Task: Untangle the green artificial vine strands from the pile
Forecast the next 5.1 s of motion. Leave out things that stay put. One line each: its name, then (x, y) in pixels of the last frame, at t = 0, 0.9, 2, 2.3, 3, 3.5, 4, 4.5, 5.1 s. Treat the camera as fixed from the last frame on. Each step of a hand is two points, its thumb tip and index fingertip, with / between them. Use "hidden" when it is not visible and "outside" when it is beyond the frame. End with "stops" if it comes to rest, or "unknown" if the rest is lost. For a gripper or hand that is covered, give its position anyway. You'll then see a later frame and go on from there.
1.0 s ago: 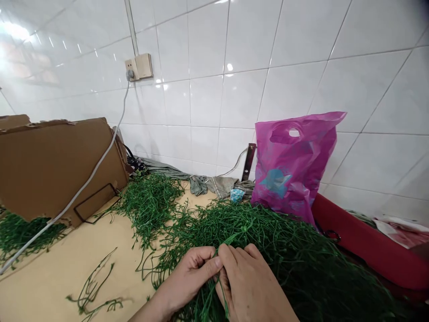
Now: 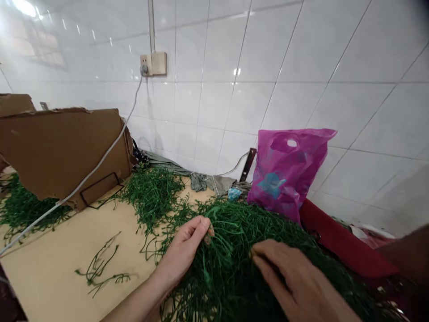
green artificial vine sprig: (216, 231) (220, 241) (223, 243) (219, 239) (218, 236) (220, 238) (222, 241) (223, 243) (216, 226)
left hand: (209, 219)/(209, 239) (216, 238)/(214, 246) (224, 248)/(217, 260) (215, 237)/(213, 247) (217, 240)/(214, 238) (216, 244)/(216, 245) (219, 244)/(218, 252) (221, 246)/(215, 256) (210, 227)/(208, 241)

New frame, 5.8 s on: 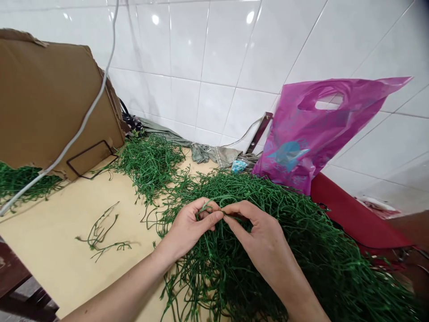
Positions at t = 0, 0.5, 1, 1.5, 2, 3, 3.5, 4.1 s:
green artificial vine sprig: (216, 207) (218, 210) (219, 210) (223, 218) (223, 218) (203, 213) (199, 218) (205, 221)
left hand: (229, 212)/(219, 216) (224, 208)/(225, 214) (222, 214)/(216, 221) (231, 226)/(221, 228) (232, 227)/(220, 229) (215, 246)/(208, 237) (201, 190)/(219, 188) (203, 190)/(222, 190)
right hand: (226, 215)/(221, 217) (229, 212)/(220, 216) (224, 220)/(222, 222) (230, 222)/(232, 233) (229, 222)/(231, 233) unknown

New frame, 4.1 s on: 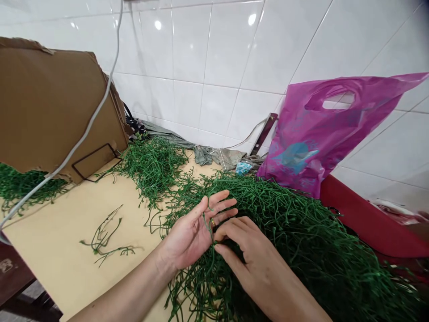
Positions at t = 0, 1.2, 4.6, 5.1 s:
green artificial vine sprig: (210, 226) (198, 195) hidden hidden
left hand: (207, 195)/(227, 194) (192, 184)/(201, 188) unknown
right hand: (220, 244)/(215, 250) (294, 259)/(276, 238) unknown

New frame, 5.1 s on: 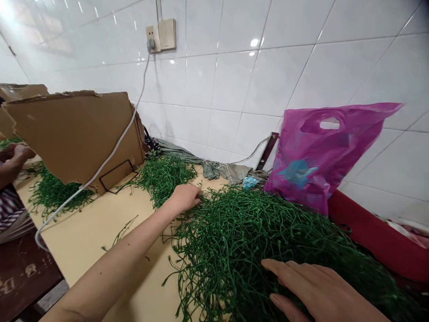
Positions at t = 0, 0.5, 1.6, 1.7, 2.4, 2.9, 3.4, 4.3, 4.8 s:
tangled bunch of green vine strands: (200, 194) (215, 169) (242, 201) (245, 204) (266, 230) (265, 232) (269, 231) (260, 238) (269, 243)
left hand: (199, 200)/(199, 198) (222, 157)/(214, 163) (250, 184)/(240, 178) (254, 187)/(245, 180) (284, 218)/(272, 216) (273, 213)/(264, 220) (279, 217)/(266, 227) (276, 223)/(262, 232) (286, 224)/(266, 242)

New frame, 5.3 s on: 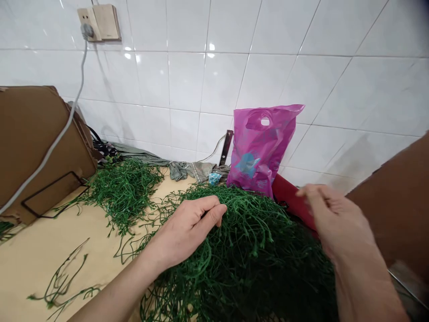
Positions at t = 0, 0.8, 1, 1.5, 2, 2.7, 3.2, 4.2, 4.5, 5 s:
tangled bunch of green vine strands: (213, 233) (214, 228) (211, 229) (234, 244) (207, 229) (212, 228) (220, 233) (219, 234) (229, 230) (237, 222)
left hand: (226, 208)/(213, 231) (222, 206)/(213, 225) (220, 205)/(211, 223) (239, 227)/(218, 243) (216, 196)/(214, 219) (221, 204)/(214, 225) (227, 211)/(216, 229) (225, 213)/(211, 230) (227, 218)/(211, 233) (236, 228)/(225, 241)

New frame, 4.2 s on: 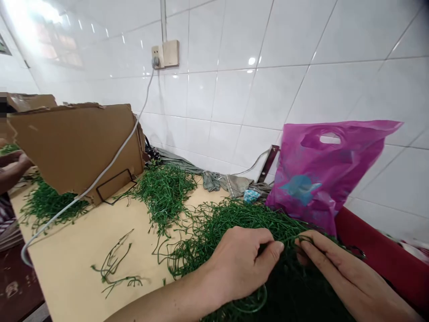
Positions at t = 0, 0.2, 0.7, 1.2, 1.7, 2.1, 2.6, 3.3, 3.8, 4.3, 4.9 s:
tangled bunch of green vine strands: (269, 268) (284, 268) (290, 259) (240, 242) (256, 256) (251, 254) (252, 249) (252, 254) (248, 250) (245, 246) (260, 253)
left hand: (281, 246)/(262, 261) (284, 252)/(262, 265) (291, 267)/(276, 280) (256, 207)/(253, 228) (273, 226)/(266, 248) (269, 225)/(260, 246) (264, 218)/(256, 240) (265, 220)/(259, 242) outside (252, 212)/(259, 219) (273, 234)/(272, 229)
right hand: (297, 243)/(296, 251) (290, 240)/(287, 245) (287, 235)/(286, 246) (334, 235)/(325, 221) (284, 235)/(271, 236) (288, 236)/(284, 234) (335, 235)/(325, 229) (289, 235)/(282, 243) (332, 232)/(324, 238) (321, 236)/(310, 228) (275, 239)/(271, 241)

